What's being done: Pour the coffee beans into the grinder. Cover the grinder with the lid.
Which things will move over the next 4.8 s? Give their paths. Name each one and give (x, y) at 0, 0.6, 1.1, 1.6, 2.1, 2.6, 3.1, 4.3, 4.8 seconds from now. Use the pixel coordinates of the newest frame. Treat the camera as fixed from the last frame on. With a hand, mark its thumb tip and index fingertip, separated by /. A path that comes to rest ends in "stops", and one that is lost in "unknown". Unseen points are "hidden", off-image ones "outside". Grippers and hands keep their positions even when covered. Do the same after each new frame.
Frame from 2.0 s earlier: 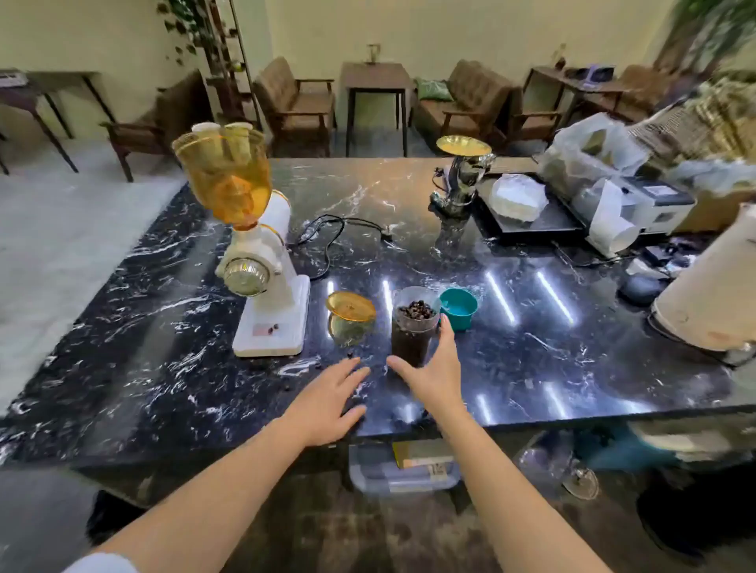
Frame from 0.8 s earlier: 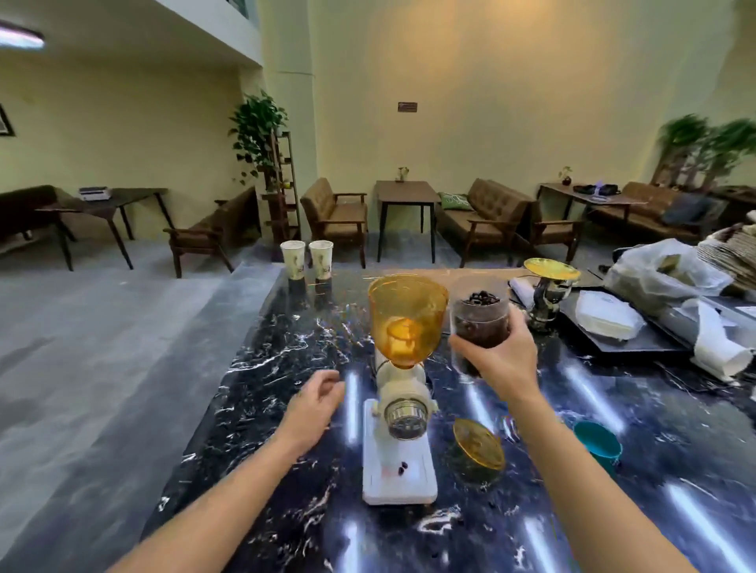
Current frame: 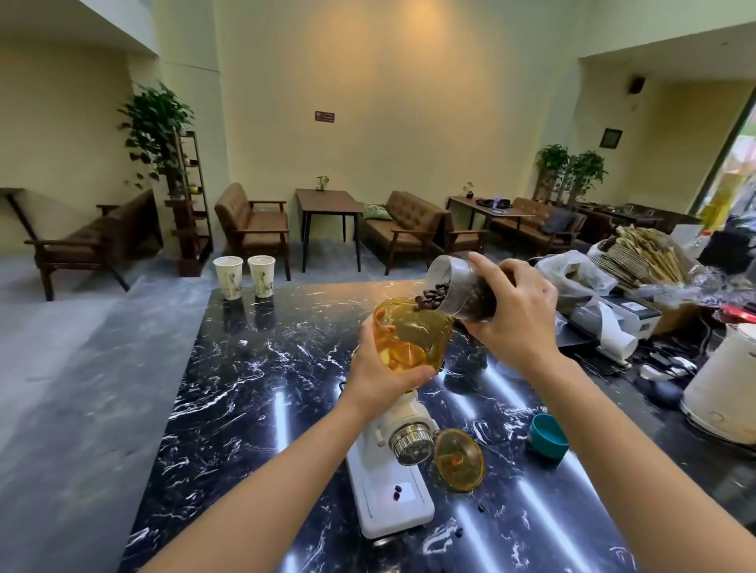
clear plastic cup: (461, 289) (466, 291) (466, 288) (462, 289) (468, 294) (582, 442) (629, 456) stops
amber grinder lid: (458, 458) (458, 458) (458, 458) (458, 458) (458, 458) (458, 458) (458, 458) (429, 421) (447, 283)
right hand: (463, 317)/(474, 255) (480, 315)/(470, 256) (482, 313)/(468, 254) (482, 315)/(463, 254) (462, 322)/(482, 258) (548, 452)/(583, 424) (607, 511)/(610, 515) (436, 439)/(435, 440) (483, 287)/(476, 279)

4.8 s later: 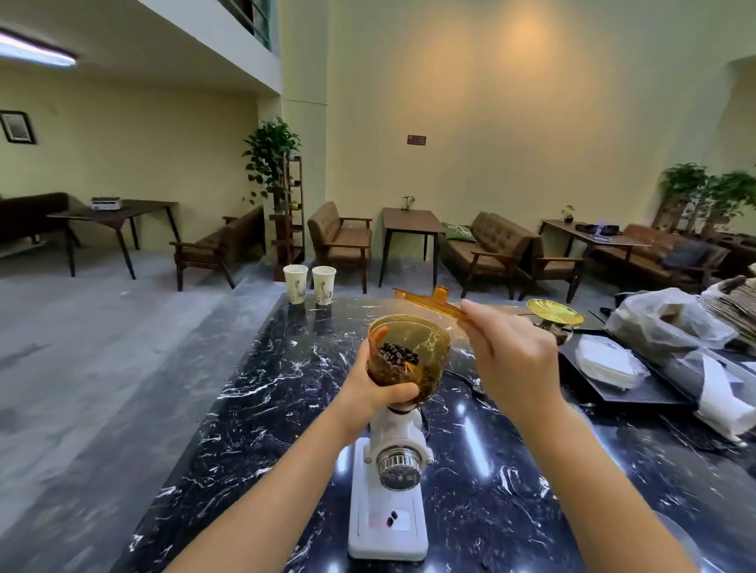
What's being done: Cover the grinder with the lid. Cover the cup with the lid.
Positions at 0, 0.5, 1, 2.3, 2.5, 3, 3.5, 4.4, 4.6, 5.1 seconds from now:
clear plastic cup: (676, 541) (676, 541) (676, 541) (676, 541) (701, 554) (677, 535) (719, 547) (698, 531) (739, 508) (737, 431)
amber grinder lid: (432, 304) (406, 338) (402, 318) (407, 332) stops
teal cup lid: (591, 504) (591, 504) (591, 504) (591, 504) (591, 504) (658, 487) (701, 496) (670, 470) (730, 460) (744, 400)
left hand: (419, 394)/(396, 339) (420, 396)/(398, 343) (419, 395)/(393, 333) outside/(561, 514) outside/(612, 512) (635, 569)/(589, 513) (679, 565)/(632, 508) (633, 490)/(620, 490) (643, 518)/(616, 494) (662, 469)/(622, 442)
right hand: (466, 312)/(463, 302) (412, 365)/(428, 359) (379, 343)/(379, 296) (670, 516)/(661, 481) (634, 542)/(616, 477) (659, 523)/(637, 449) (665, 479)/(638, 469) (653, 563)/(633, 501) (694, 533)/(694, 485) (695, 446)/(707, 419)

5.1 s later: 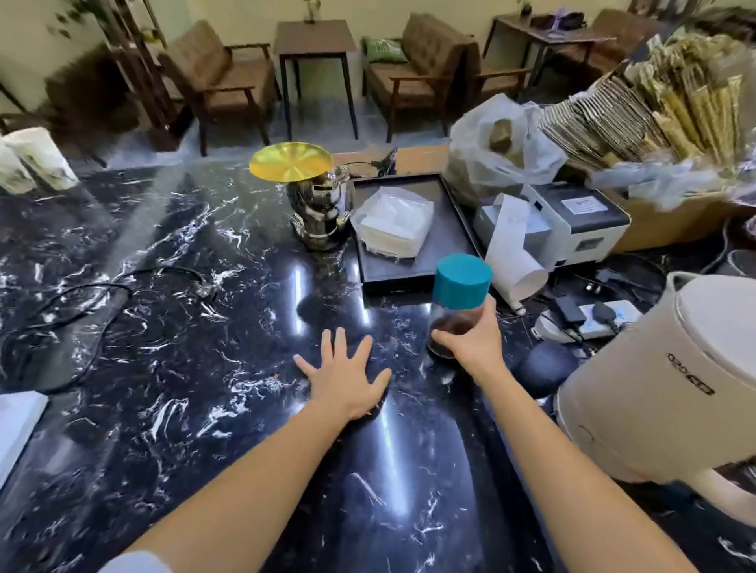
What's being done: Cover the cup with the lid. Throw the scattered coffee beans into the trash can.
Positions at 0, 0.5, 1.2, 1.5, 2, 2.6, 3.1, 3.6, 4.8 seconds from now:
clear plastic cup: (455, 321) (454, 323) (376, 362) (376, 362) (376, 362) (376, 362) (376, 362) (376, 362) hidden
teal cup lid: (462, 280) (465, 284) (248, 381) (20, 482) (20, 482) (20, 482) (20, 482) (20, 482) hidden
left hand: (387, 368)/(366, 335) (391, 364)/(371, 330) outside outside outside outside outside outside outside
right hand: (432, 334)/(464, 295) (429, 334)/(458, 308) (149, 524)/(148, 505) (32, 572)/(52, 547) outside outside outside outside outside

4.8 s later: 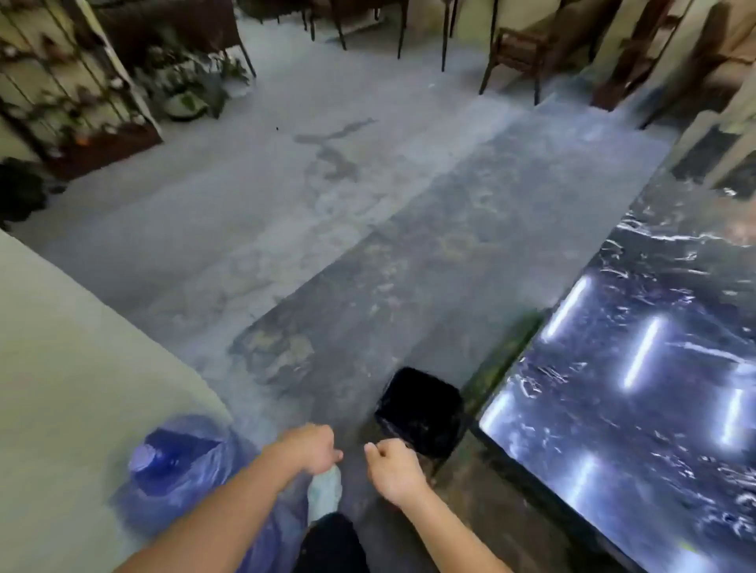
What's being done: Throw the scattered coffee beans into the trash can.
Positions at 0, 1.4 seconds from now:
left hand: (342, 446)/(320, 454) (395, 416)/(406, 409)
right hand: (367, 439)/(368, 470) (411, 419)/(420, 418)

